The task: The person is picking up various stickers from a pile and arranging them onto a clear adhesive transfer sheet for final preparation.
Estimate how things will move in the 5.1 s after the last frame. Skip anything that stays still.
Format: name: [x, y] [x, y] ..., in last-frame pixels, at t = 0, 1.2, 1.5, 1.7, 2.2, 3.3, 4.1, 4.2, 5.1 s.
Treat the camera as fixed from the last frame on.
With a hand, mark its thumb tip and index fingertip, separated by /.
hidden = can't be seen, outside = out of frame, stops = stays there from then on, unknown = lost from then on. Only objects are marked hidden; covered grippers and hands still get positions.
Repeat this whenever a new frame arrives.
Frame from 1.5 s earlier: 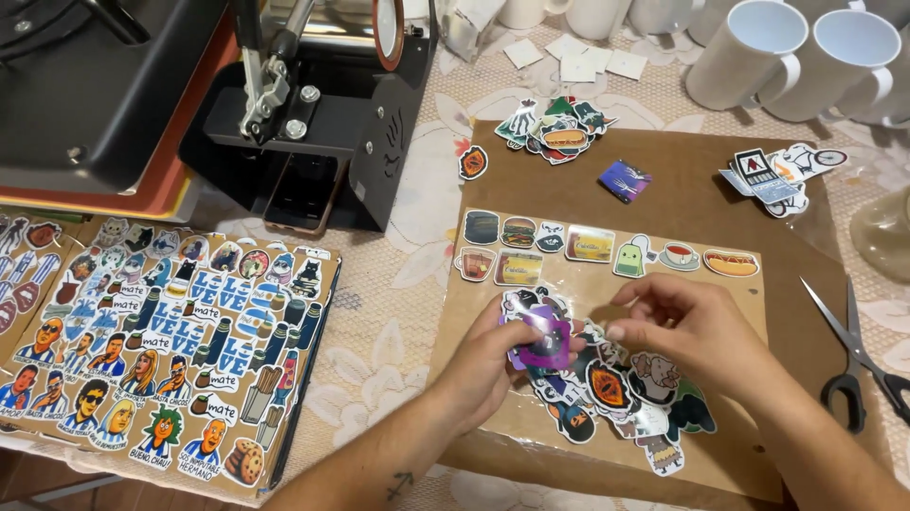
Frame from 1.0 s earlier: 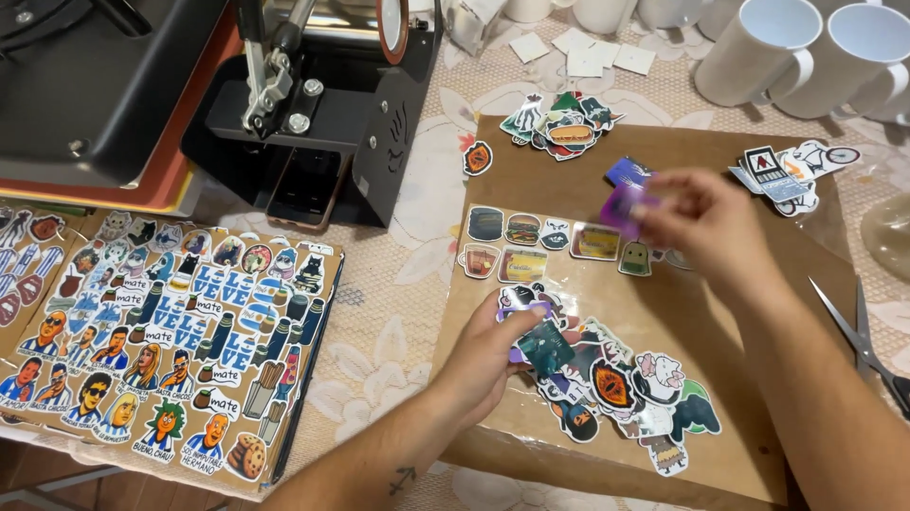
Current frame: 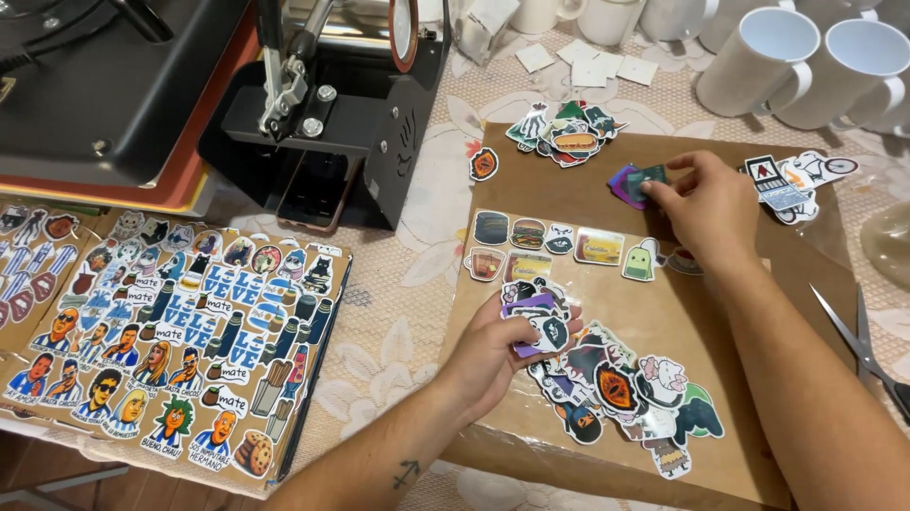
white cat face sticker: [552, 332] [610, 219] [609, 365] [611, 371] [611, 371] [611, 371] [611, 371] [611, 371] hidden
dark monster figure sticker: hidden [537, 339] [531, 334] [538, 337] [570, 314] hidden [648, 316] stops
purple-bordered portrait sticker: hidden [527, 318] [524, 314] [531, 319] [527, 317] [551, 318] [655, 180] stops
pink and orange cartoon sticker: hidden hidden hidden hidden hidden hidden hidden [533, 315] [571, 341]
left hand: [538, 335]/[550, 290] [533, 322]/[542, 283] [525, 319]/[534, 288] [533, 324]/[539, 290] [553, 321]/[533, 289] [556, 326]/[544, 291] [548, 327]/[552, 293] [559, 328]/[546, 287] [567, 336]/[554, 297]
right hand: [648, 183]/[671, 170] [614, 222]/[627, 214] [619, 383]/[649, 349] [596, 332]/[624, 320] [586, 329]/[584, 307] [585, 332]/[589, 298] [642, 213]/[650, 209] [588, 299]/[587, 300] [598, 377]/[596, 340]

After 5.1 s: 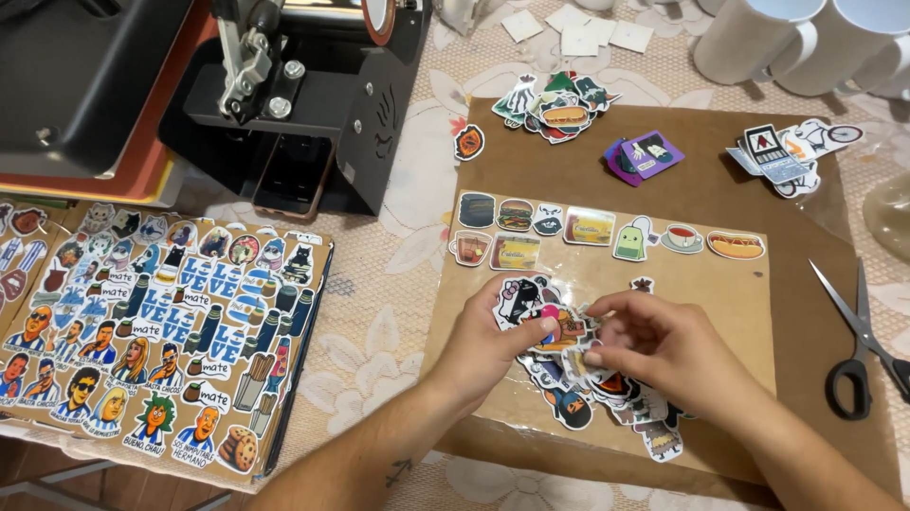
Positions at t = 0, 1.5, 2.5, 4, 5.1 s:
handheld stack of stickers: [537, 312] [538, 310] [541, 312] [499, 286] [574, 364]
pink and orange cartoon sticker: [560, 326] [792, 171] [792, 171] hidden hidden
navy and white logo sticker: hidden [535, 303] [557, 312] [794, 161] [794, 161]
green tea bag sticker: hidden hidden [513, 305] [489, 284] hidden
hamburger sticker: hidden hidden hidden [503, 301] [573, 367]
left hand: [557, 321]/[544, 279] [550, 311]/[551, 286] [562, 328]/[547, 288] [512, 283]/[508, 260] [580, 376]/[593, 306]
right hand: [590, 361]/[589, 323] [615, 333]/[607, 319] [595, 329]/[595, 324] [569, 390]/[570, 388] [727, 142]/[736, 138]

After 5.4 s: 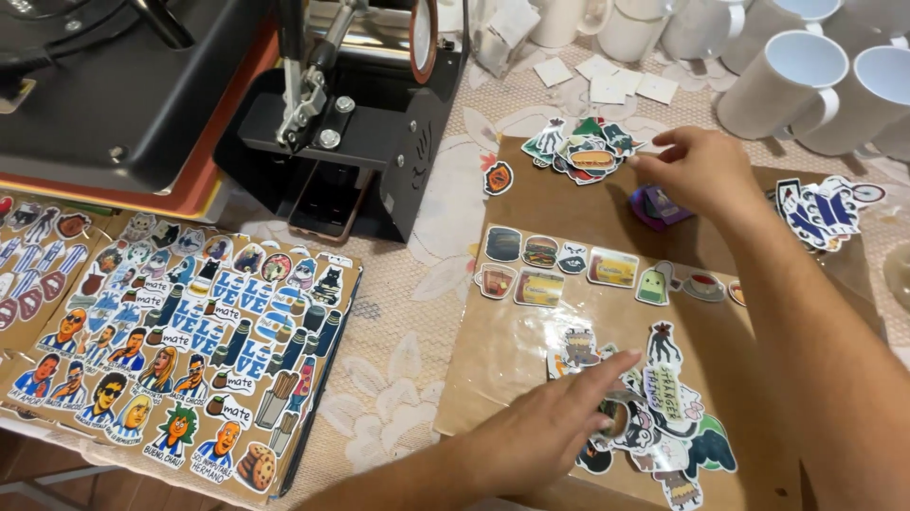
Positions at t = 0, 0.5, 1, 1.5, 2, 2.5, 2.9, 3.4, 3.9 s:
dark green wolf sticker: [619, 139] [611, 128] [611, 129] [663, 383] [635, 472] stops
hamburger sticker: [613, 419] [595, 451] stops
left hand: [591, 429]/[639, 355] [602, 429]/[632, 351] [591, 409]/[624, 352] [608, 416]/[604, 334] [594, 379]/[605, 354] [605, 401]/[622, 373] [611, 394]/[608, 362] [614, 401]/[617, 387] [583, 356]/[591, 343]
right hand: [635, 157]/[654, 147] [625, 128]/[636, 129] [627, 128]/[649, 119] [691, 380]/[683, 360] [618, 365]/[615, 346] [634, 402]/[634, 402] [633, 401]/[634, 409] [635, 408]/[639, 401] [892, 468]/outside

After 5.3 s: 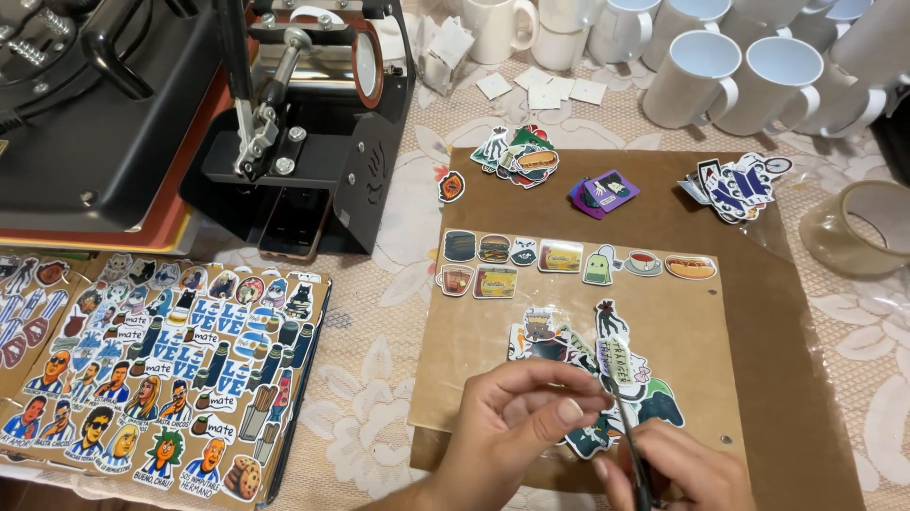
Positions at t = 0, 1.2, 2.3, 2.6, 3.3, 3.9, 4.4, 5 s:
black-handled scissors: [630, 440] [812, 365] [805, 360] stops
hot dog sticker: [536, 159] [536, 159] [561, 149] [555, 291] [579, 440] [576, 439] [568, 446] [544, 357]
left hand: [581, 411]/[590, 385] [484, 342]/[452, 283] [467, 339]/[438, 289] [489, 351]/[475, 325] [523, 476]/[560, 435] [530, 491]/[569, 435] [568, 442]/[533, 464] [533, 348]/[503, 253]
right hand: [599, 450]/[626, 488] [815, 407]/[831, 362] [558, 154]/[568, 153] [612, 310]/[592, 303] [631, 453]/[618, 435] [640, 471]/[604, 438] [622, 454]/[605, 442] [587, 339]/[573, 328]

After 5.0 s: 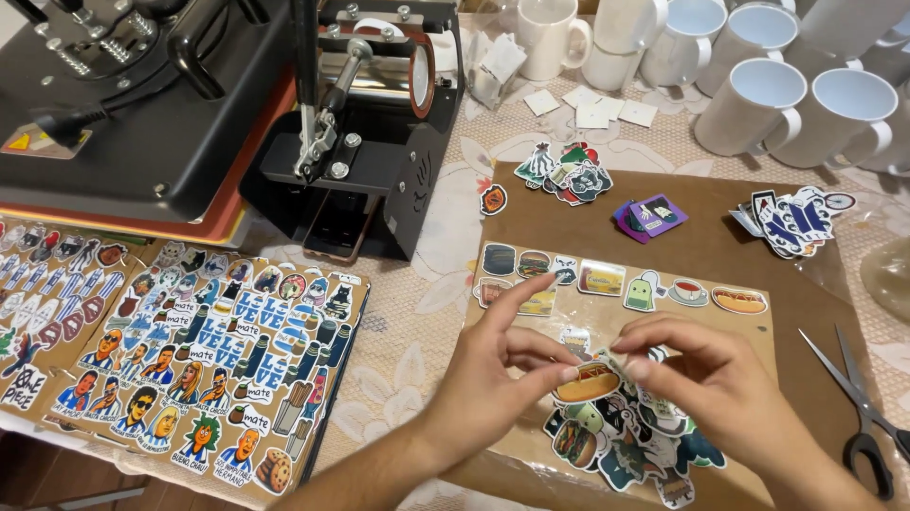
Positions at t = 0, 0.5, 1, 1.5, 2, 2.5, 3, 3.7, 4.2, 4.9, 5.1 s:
black-handled scissors: [862, 405] [862, 405] [862, 405] [862, 405] [862, 405] [862, 405] [862, 405] [862, 405] [860, 412] [865, 397] [844, 385]
hot dog sticker: [586, 382] [583, 297] [582, 311] [583, 311] [579, 309] [587, 311] stops
green tea bag sticker: [584, 417] [584, 417] [584, 417] [584, 417] [584, 417] [584, 417] [584, 417] [584, 417] [572, 403] [564, 402] [564, 402]
left hand: [579, 372]/[550, 273] [538, 323]/[528, 257] [571, 363]/[552, 277] [577, 371]/[554, 279] [569, 351]/[552, 274] [556, 340]/[571, 306] [567, 373]/[588, 347] [565, 437]/[607, 383] [557, 402]/[574, 320] [560, 349]/[571, 335] [570, 373]/[582, 355]
right hand: [631, 367]/[616, 355] [603, 296]/[614, 274] [602, 306]/[618, 291] [601, 304]/[623, 294] [574, 304]/[609, 296] [577, 321]/[570, 306] [666, 391]/[662, 384] [818, 437]/[841, 378] [872, 472]/[860, 388] [859, 448]/[858, 391] [859, 436]/[866, 365]

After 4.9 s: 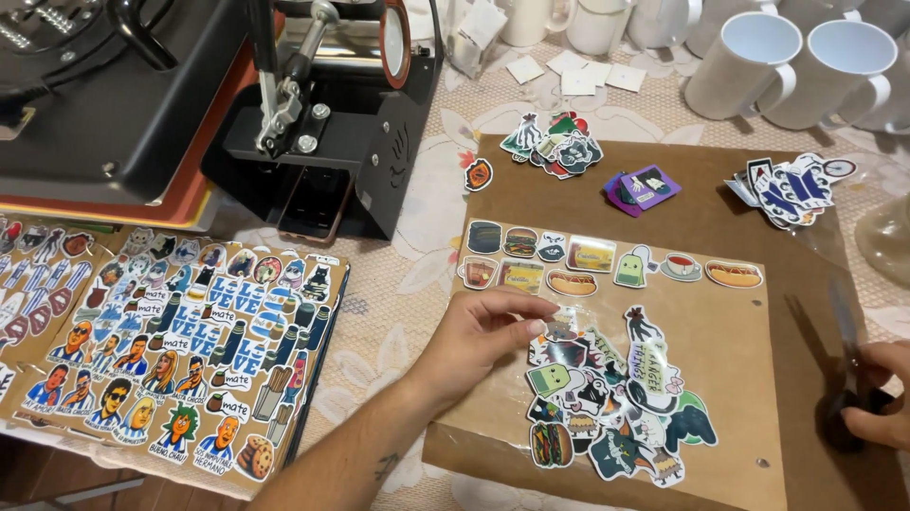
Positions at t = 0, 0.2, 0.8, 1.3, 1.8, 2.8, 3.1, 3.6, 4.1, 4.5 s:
black-handled scissors: [853, 362] [833, 351] [828, 361] [828, 361] [828, 361] [828, 361] [828, 361] [828, 361] [828, 361] hidden
green tea bag sticker: [549, 379] [549, 379] [557, 361] [596, 436] [603, 446] [618, 456] [601, 445] [489, 339] [454, 315] [450, 312]
left hand: [544, 325]/[555, 309] [554, 348]/[567, 330] [544, 327]/[557, 310] [574, 452]/[595, 438] [575, 455]/[600, 453] [588, 451]/[609, 448] [566, 451]/[569, 409] [493, 424]/[467, 360] [499, 418]/[464, 337] [497, 415]/[465, 336]
right hand: [846, 413]/[846, 356] [846, 400]/[854, 330] [577, 381]/[588, 378] [629, 447]/[638, 441] [646, 467]/[638, 456] [630, 493]/[625, 484] [656, 490]/[628, 468] [511, 319]/[510, 285] [482, 299]/[492, 272] [484, 301]/[491, 279]

